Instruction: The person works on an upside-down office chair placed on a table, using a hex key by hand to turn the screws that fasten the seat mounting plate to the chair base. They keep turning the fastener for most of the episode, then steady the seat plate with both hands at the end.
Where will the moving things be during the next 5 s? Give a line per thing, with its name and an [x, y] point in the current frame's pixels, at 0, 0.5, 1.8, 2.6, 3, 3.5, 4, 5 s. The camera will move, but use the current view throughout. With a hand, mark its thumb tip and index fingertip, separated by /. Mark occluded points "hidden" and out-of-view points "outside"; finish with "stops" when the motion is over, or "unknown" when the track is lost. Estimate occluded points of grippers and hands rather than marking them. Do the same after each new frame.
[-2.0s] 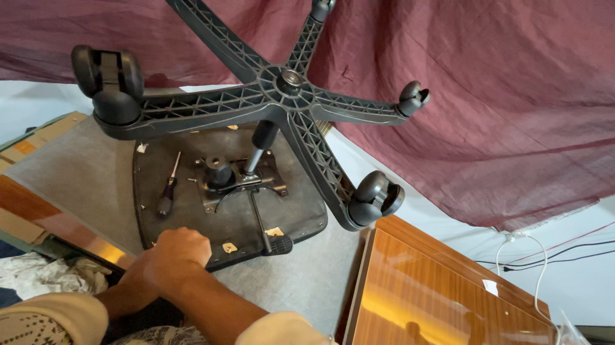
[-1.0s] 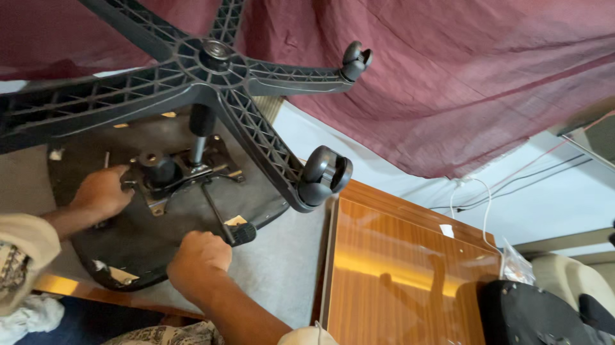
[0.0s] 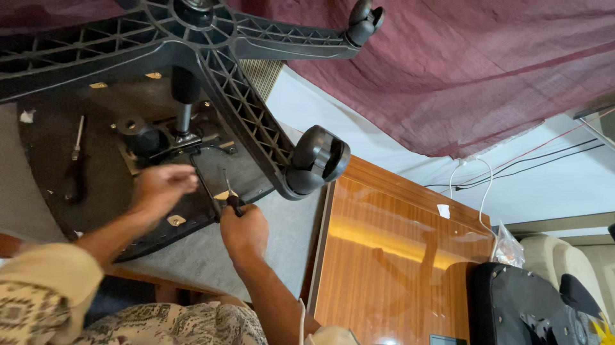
short black-handled driver tool: [234, 199] [257, 205] hidden hidden hidden [216, 176] [231, 168] hidden
left hand: [191, 180]/[191, 171] [230, 193]/[231, 187] [227, 196]/[226, 196] [225, 198]/[225, 196] [227, 193]/[227, 196] [227, 191]/[227, 176] [242, 182]/[251, 159] [248, 176]/[243, 152]
right hand: [228, 208]/[234, 216] [248, 207]/[253, 217] [249, 202]/[248, 202] [242, 196]/[244, 201] [241, 184]/[240, 187] [227, 169]/[218, 171] [241, 166]/[239, 165] [235, 160]/[247, 161]

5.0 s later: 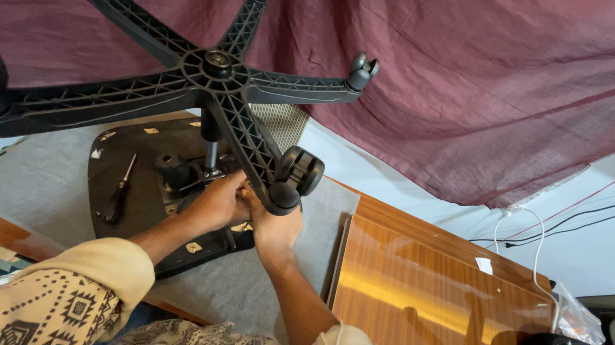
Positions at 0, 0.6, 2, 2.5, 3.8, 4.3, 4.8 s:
left hand: [260, 208]/[257, 186] [258, 197]/[260, 181] [240, 196]/[251, 160] [246, 190]/[253, 161] [255, 211]/[266, 160] [247, 208]/[258, 159] [252, 205]/[255, 163]

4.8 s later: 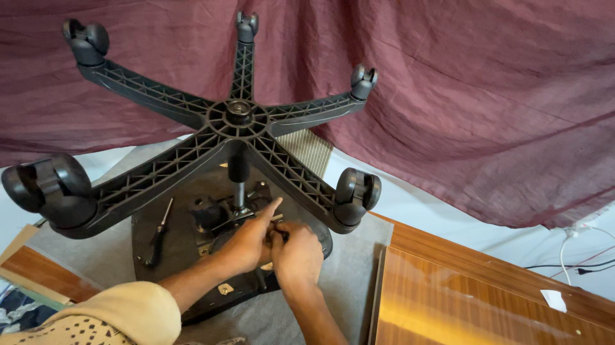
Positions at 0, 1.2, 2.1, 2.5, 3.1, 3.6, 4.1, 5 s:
left hand: [280, 242]/[281, 199] [284, 243]/[284, 199] [287, 244]/[296, 230] [296, 243]/[289, 208] [281, 244]/[281, 208] [275, 244]/[279, 199] [276, 242]/[281, 207] [282, 248]/[279, 205]
right hand: [274, 230]/[280, 226] [282, 230]/[281, 222] [283, 238]/[294, 239] [287, 233]/[292, 235] [277, 236]/[283, 232] [275, 236]/[278, 229] [277, 238]/[278, 228] [275, 237]/[284, 231]

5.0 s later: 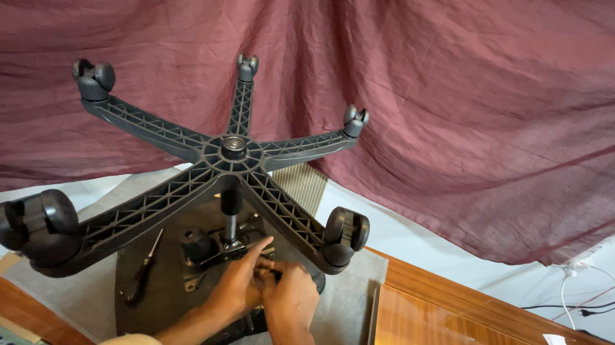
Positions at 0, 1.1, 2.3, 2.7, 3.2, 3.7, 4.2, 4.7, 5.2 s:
left hand: [273, 284]/[271, 239] [274, 289]/[282, 278] [271, 274]/[277, 247] [268, 280]/[273, 260] [266, 283]/[271, 265] [272, 279]/[275, 265] [275, 289]/[278, 268] [267, 283]/[273, 246] [264, 290]/[269, 246]
right hand: [266, 273]/[276, 266] [275, 269]/[274, 263] [270, 273]/[277, 261] [262, 276]/[281, 277] [262, 278]/[280, 281] [271, 274]/[290, 271] [264, 278]/[279, 277] [266, 273]/[273, 262] [267, 277]/[272, 262]

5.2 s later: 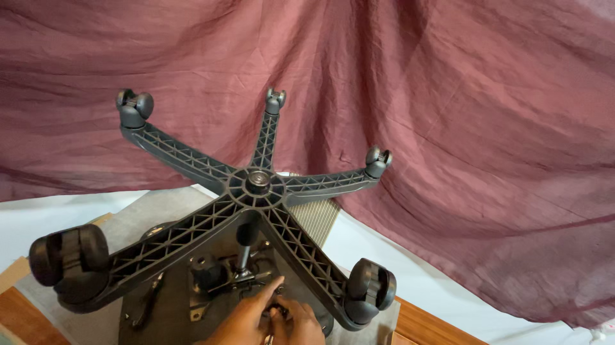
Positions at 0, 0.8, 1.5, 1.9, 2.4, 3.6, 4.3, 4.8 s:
left hand: [270, 325]/[278, 278] [277, 322]/[279, 276] [272, 309]/[274, 268] [273, 311]/[280, 283] [273, 306]/[278, 282] [273, 318]/[280, 297] [276, 316]/[281, 278] [275, 318]/[281, 272]
right hand: [274, 311]/[281, 295] [267, 317]/[288, 310] [269, 308]/[285, 300] [267, 310]/[284, 315] [271, 308]/[288, 310] [272, 305]/[290, 306] [274, 300]/[281, 297] [272, 306]/[274, 291]

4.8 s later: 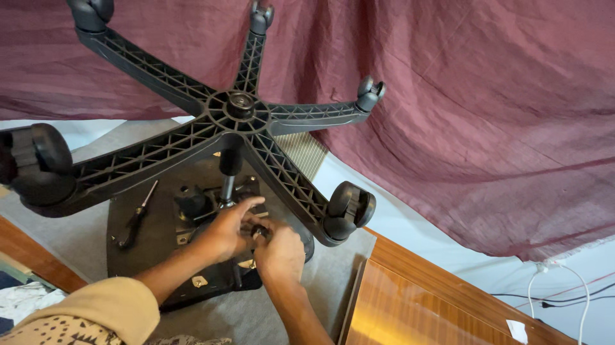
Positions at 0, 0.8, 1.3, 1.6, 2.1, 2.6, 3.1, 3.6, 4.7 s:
left hand: [259, 246]/[265, 205] [262, 245]/[268, 215] [270, 246]/[277, 224] [258, 251]/[277, 215] [262, 246]/[272, 232] [264, 251]/[271, 231] [268, 246]/[275, 231] [263, 243]/[270, 206] [262, 238]/[264, 243]
right hand: [256, 233]/[258, 221] [257, 238]/[273, 238] [263, 239]/[274, 238] [261, 238]/[269, 230] [258, 238]/[269, 236] [259, 237]/[267, 231] [258, 235]/[270, 236] [256, 232]/[264, 224] [259, 234]/[272, 235]

